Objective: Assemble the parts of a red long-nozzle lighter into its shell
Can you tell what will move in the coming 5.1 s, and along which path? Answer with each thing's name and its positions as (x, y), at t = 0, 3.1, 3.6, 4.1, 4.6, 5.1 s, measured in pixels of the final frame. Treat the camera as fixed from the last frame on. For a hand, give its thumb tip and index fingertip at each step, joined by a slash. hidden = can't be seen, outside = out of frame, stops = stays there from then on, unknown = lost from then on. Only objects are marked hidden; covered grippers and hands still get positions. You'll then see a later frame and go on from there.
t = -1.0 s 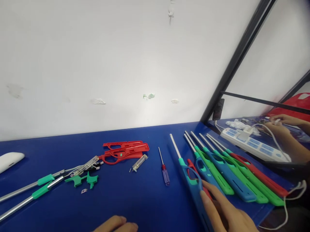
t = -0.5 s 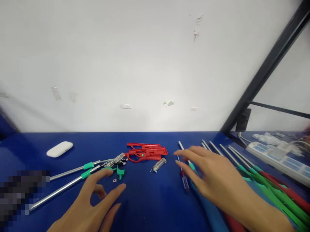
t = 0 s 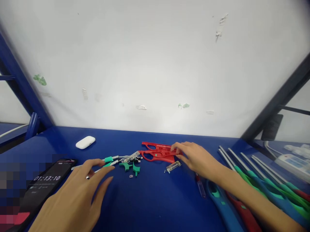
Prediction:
red lighter shell half: (161, 155) (155, 229) (157, 228) (162, 223) stops
metal nozzle with green collar: (103, 169) hidden (121, 222) (135, 210) (122, 204) (121, 205)
black igniter with white wires: hidden (154, 216) (157, 201) (166, 208) (156, 206) (169, 205)
right hand: (174, 159)/(173, 152) outside/(155, 216) outside/(165, 214) unknown

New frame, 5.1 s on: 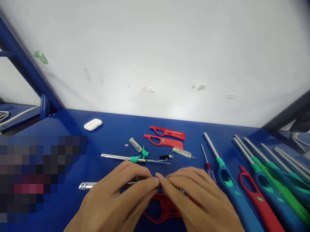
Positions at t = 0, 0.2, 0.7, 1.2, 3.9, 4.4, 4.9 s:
metal nozzle with green collar: (127, 185) (87, 188) (126, 177) hidden (92, 188) (123, 192) (124, 193)
black igniter with white wires: (178, 190) (176, 185) (170, 175) (167, 200) hidden hidden hidden
left hand: (146, 187)/(158, 184) (148, 183)/(160, 179) (140, 185)/(152, 181) (140, 195)/(142, 205) (129, 193)/(144, 196) (124, 203)/(141, 202) (143, 202)/(147, 194)
right hand: (173, 185)/(157, 181) (173, 186)/(153, 178) (173, 189)/(166, 163) (180, 202)/(180, 193) unknown

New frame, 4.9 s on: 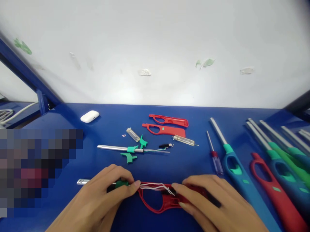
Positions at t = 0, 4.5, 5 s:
metal nozzle with green collar: (118, 184) hidden (108, 178)
green trigger: (129, 157) hidden (162, 201)

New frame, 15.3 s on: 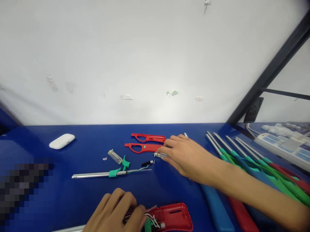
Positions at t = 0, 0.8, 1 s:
right hand: (165, 156)/(160, 155) (169, 153)/(168, 153) (180, 151)/(172, 153)

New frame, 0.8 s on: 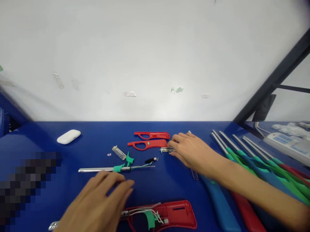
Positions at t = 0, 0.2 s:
left hand: (109, 191)/(129, 179) (101, 158)/(108, 157)
right hand: (172, 150)/(171, 150) (183, 148)/(174, 150)

